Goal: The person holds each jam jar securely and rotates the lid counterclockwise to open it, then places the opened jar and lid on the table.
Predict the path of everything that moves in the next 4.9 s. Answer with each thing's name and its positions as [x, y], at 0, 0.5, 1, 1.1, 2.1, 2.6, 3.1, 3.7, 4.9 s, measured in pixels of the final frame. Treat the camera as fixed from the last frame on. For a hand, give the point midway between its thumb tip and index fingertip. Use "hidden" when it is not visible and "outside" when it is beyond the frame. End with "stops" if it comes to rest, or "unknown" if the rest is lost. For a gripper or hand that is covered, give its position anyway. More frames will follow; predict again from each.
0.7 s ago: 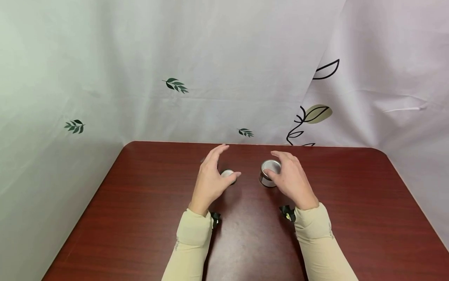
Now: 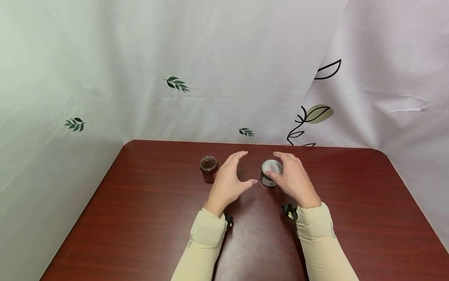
large glass jar of dark jam: [269, 178] [269, 178] [269, 178] [269, 178] [267, 175] [266, 175] [266, 174] [266, 173] [264, 169]
left hand: [249, 167] [256, 169] [260, 172] [261, 172] [265, 175] [265, 175] [264, 174] [264, 172] [262, 168]

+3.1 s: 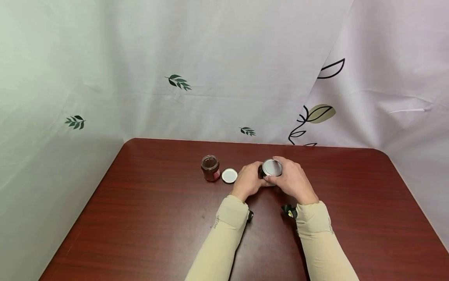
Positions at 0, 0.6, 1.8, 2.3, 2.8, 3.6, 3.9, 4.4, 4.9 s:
large glass jar of dark jam: [268, 174] [268, 172] [266, 169] [264, 168] [261, 167] [257, 166] stops
silver metal jar lid: [272, 168] [273, 165] [273, 162] [271, 161] [268, 160] [264, 160] stops
left hand: [265, 174] [265, 172] [264, 167] [263, 166] [261, 166] [257, 164] stops
right hand: [269, 168] [270, 166] [269, 162] [267, 161] [263, 160] [258, 160] stops

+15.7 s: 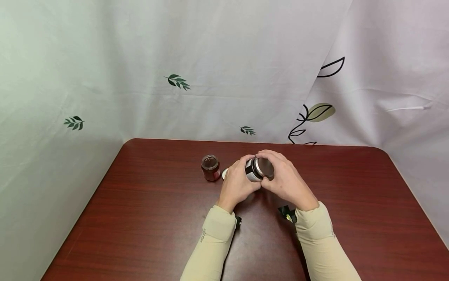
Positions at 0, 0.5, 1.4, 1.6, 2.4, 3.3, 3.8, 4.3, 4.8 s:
silver metal jar lid: [265, 168] [265, 168] [267, 165] [268, 165] [274, 161] [277, 161] [277, 163] [279, 165] [278, 170]
right hand: [260, 169] [259, 168] [261, 166] [262, 166] [270, 162] [275, 161] [274, 163] [278, 165] [276, 169]

